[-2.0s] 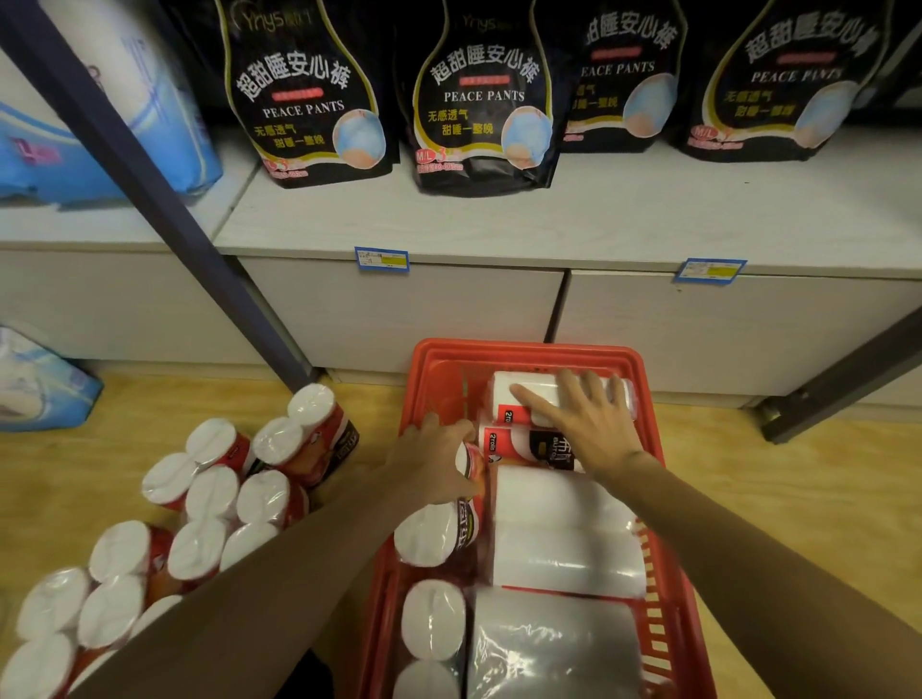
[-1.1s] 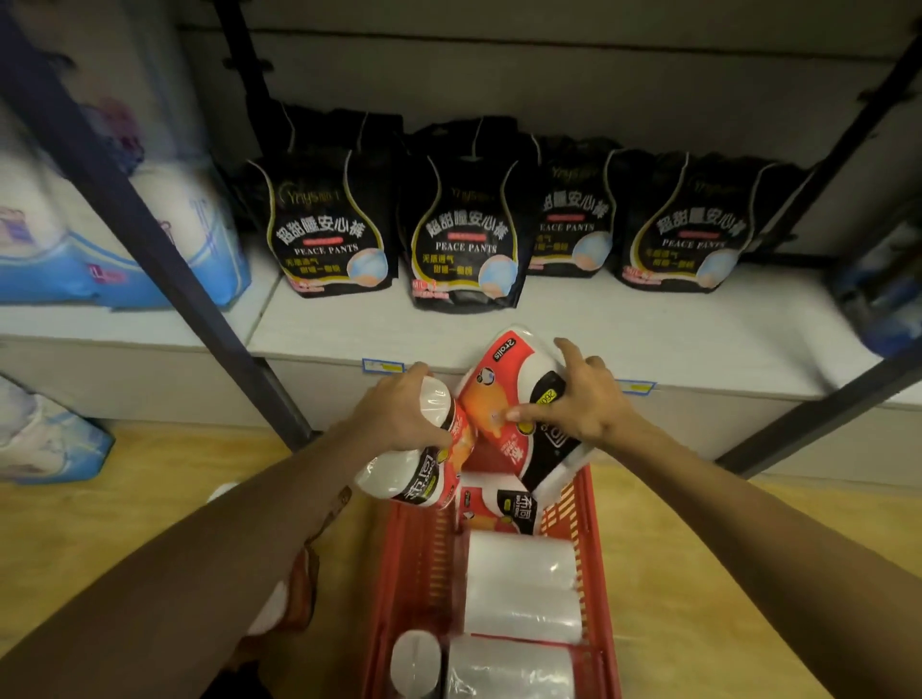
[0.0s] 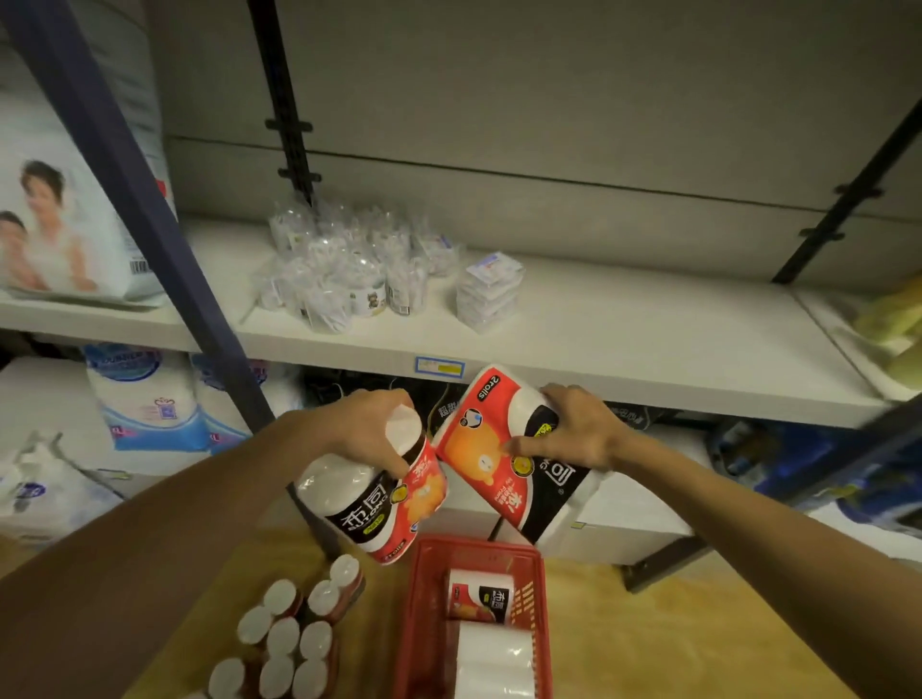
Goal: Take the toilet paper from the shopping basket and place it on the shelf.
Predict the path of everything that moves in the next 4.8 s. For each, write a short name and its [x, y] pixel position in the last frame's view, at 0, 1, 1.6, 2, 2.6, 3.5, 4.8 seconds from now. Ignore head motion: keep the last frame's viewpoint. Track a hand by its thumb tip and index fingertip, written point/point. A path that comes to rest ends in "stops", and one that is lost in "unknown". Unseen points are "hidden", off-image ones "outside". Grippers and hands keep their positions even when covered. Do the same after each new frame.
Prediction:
red and black toilet paper two-pack: [516, 453] [536, 101] outside outside outside outside outside
red and black toilet paper two-pack: [375, 490] [185, 364] [263, 273] [179, 191] outside outside outside
left hand: [404, 477]/[415, 416] [202, 280]/[332, 184] [264, 57]/outside outside unknown
right hand: [507, 449]/[527, 416] outside outside unknown

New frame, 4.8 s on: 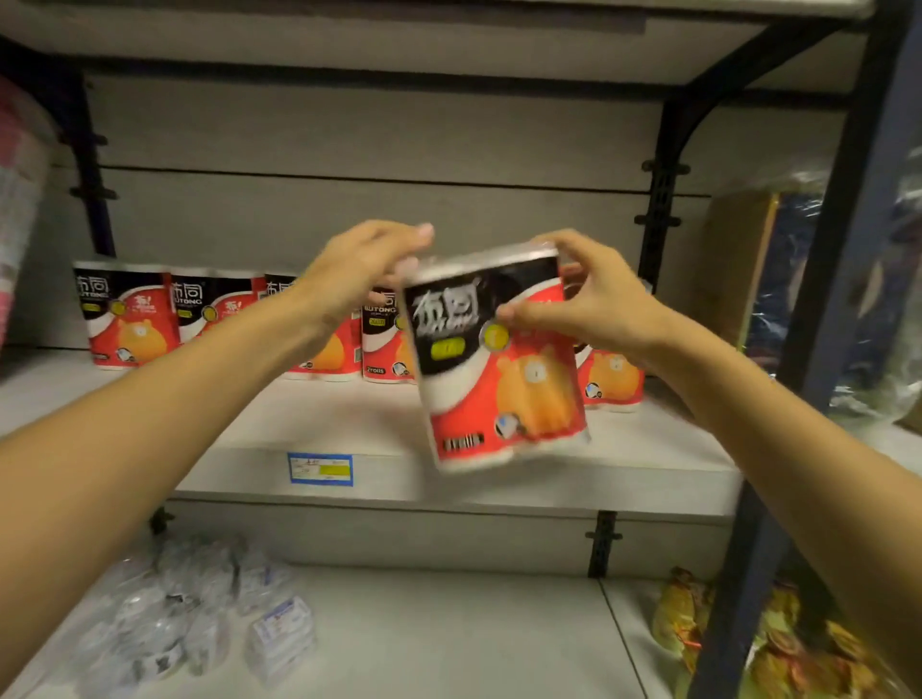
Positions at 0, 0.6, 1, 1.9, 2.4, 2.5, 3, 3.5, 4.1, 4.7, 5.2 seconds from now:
red and black toilet paper two-pack: [494, 357] [498, 336] [500, 341] [496, 339] [496, 339] [496, 339] hidden hidden hidden hidden hidden
left hand: [442, 237]/[429, 242] [412, 355]/[412, 344] [418, 365]/[421, 358] [407, 397]/[406, 387] [342, 453]/[353, 457] [316, 495]/[323, 505] outside outside outside outside outside
right hand: [502, 317]/[519, 264] [500, 321]/[531, 287] [512, 360]/[529, 280] [505, 352]/[534, 267] [418, 388]/[428, 386] [379, 437]/[391, 433] outside outside outside outside outside

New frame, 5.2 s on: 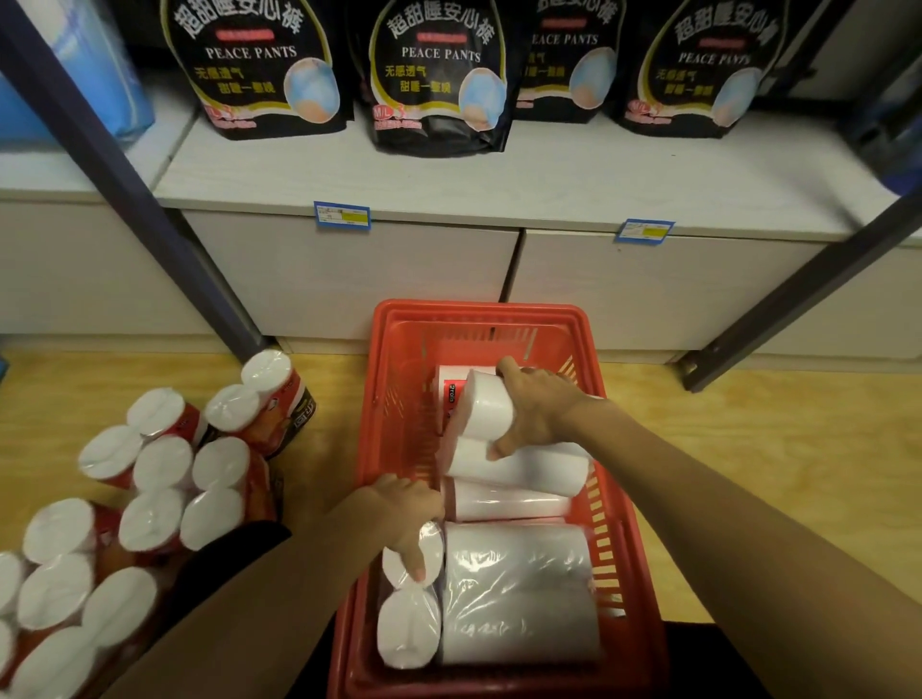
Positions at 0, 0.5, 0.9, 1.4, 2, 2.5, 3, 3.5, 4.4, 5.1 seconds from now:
red and black toilet paper two-pack: [511, 437] [522, 441] [522, 431] [532, 418] [548, 427] [525, 380] [599, 212] hidden hidden hidden
red and black toilet paper two-pack: [411, 594] [408, 517] [409, 492] [412, 471] [447, 465] [423, 433] [397, 228] hidden hidden hidden
left hand: [427, 575]/[438, 516] [421, 459]/[422, 462] [413, 446]/[427, 450] [438, 394]/[432, 406] [498, 429]/[480, 426] [455, 403]/[452, 375] [447, 225]/[440, 183] unknown
right hand: [488, 456]/[499, 386] [480, 447]/[508, 379] [483, 422]/[521, 372] [499, 397]/[547, 363] [502, 412]/[550, 373] [495, 340]/[548, 333] [540, 123]/[603, 119] unknown

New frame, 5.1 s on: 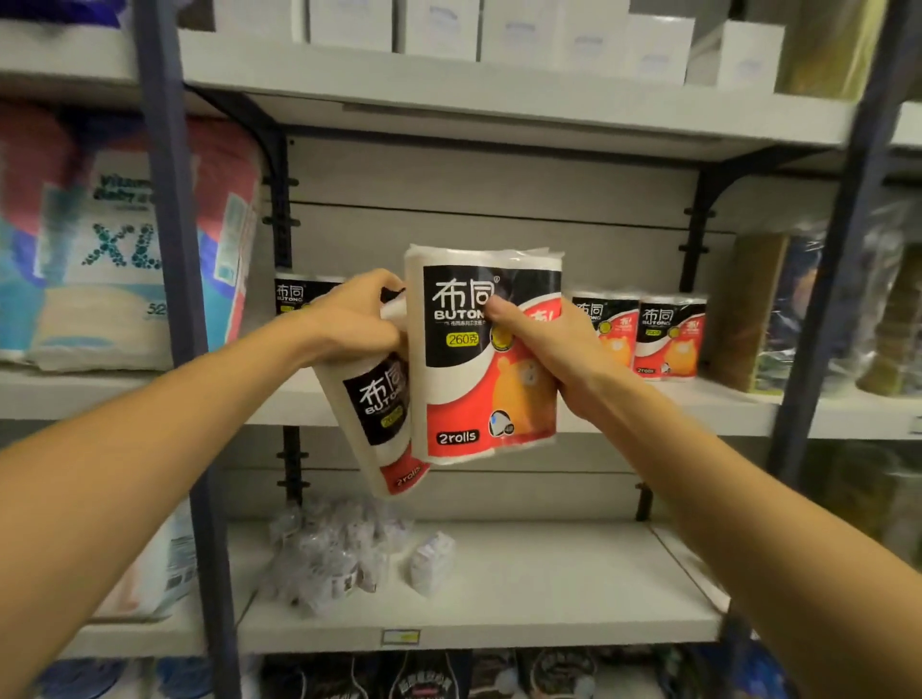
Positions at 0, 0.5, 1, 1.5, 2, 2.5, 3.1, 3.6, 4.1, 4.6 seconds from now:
red and black toilet paper two-pack: [484, 353] [526, 370] [590, 332] [580, 288] [530, 329] stops
red and black toilet paper two-pack: [375, 411] [408, 408] [459, 392] [473, 329] [452, 339] [443, 327] [456, 310] [454, 327] stops
left hand: [416, 352]/[409, 294] [432, 344]/[445, 300] [491, 329]/[476, 309] [499, 265]/[475, 252] [478, 279]/[444, 263] [458, 273]/[440, 257] [482, 275]/[466, 240] [405, 315]/[400, 299] [406, 334]/[406, 323] [471, 328]/[469, 321]
right hand: [486, 306]/[499, 310] [519, 317]/[560, 316] [595, 284]/[633, 299] [594, 258]/[631, 263] [534, 315]/[546, 294] [520, 308]/[519, 285] [458, 304]/[462, 240] [453, 326]/[477, 295] [457, 332]/[454, 298] [492, 319]/[492, 309]

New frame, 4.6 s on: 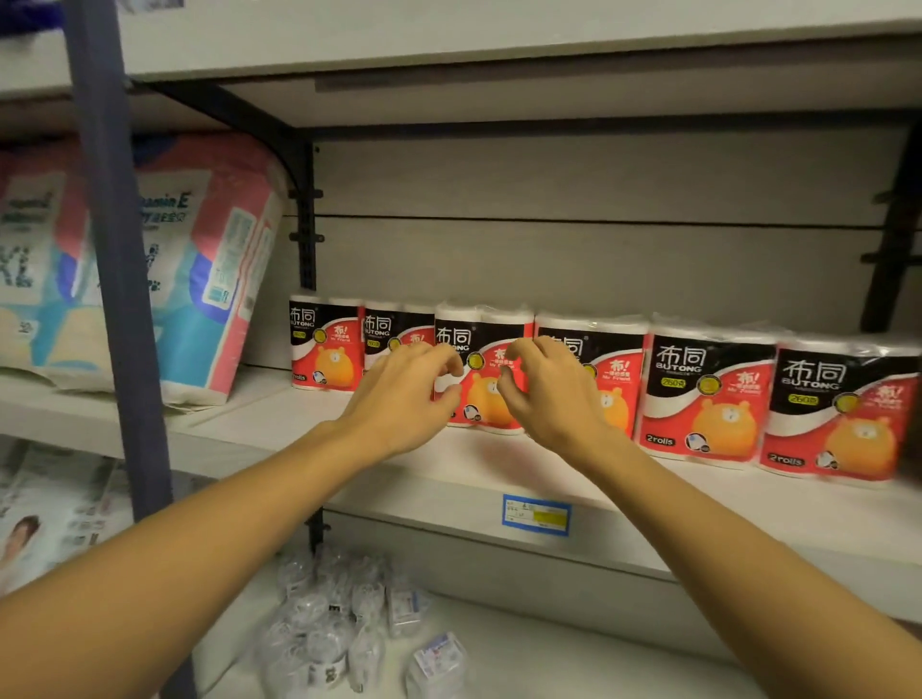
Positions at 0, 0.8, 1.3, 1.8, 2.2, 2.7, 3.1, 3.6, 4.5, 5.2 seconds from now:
left hand: [459, 381]/[461, 370] [440, 441]/[425, 439] [364, 537]/[357, 530] outside outside outside outside outside outside outside
right hand: [503, 366]/[509, 352] [496, 406]/[510, 392] [482, 523]/[500, 515] outside outside outside outside outside outside outside

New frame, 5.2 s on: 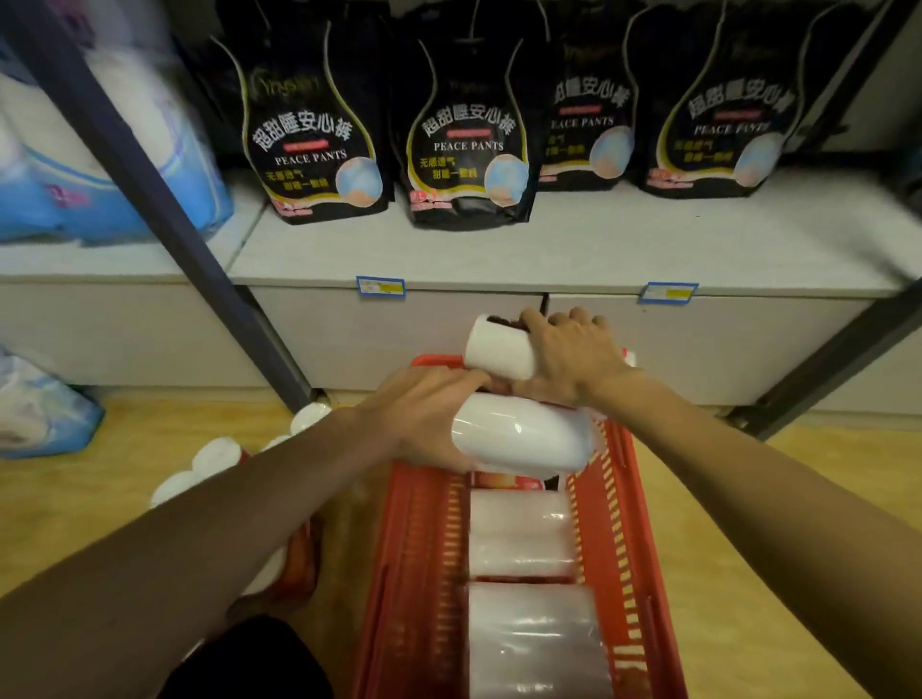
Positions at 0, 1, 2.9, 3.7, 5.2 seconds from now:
red and black toilet paper two-pack: [545, 356] outside hidden hidden hidden
left hand: [488, 464]/[494, 390] outside unknown
right hand: [501, 379]/[527, 321] outside unknown

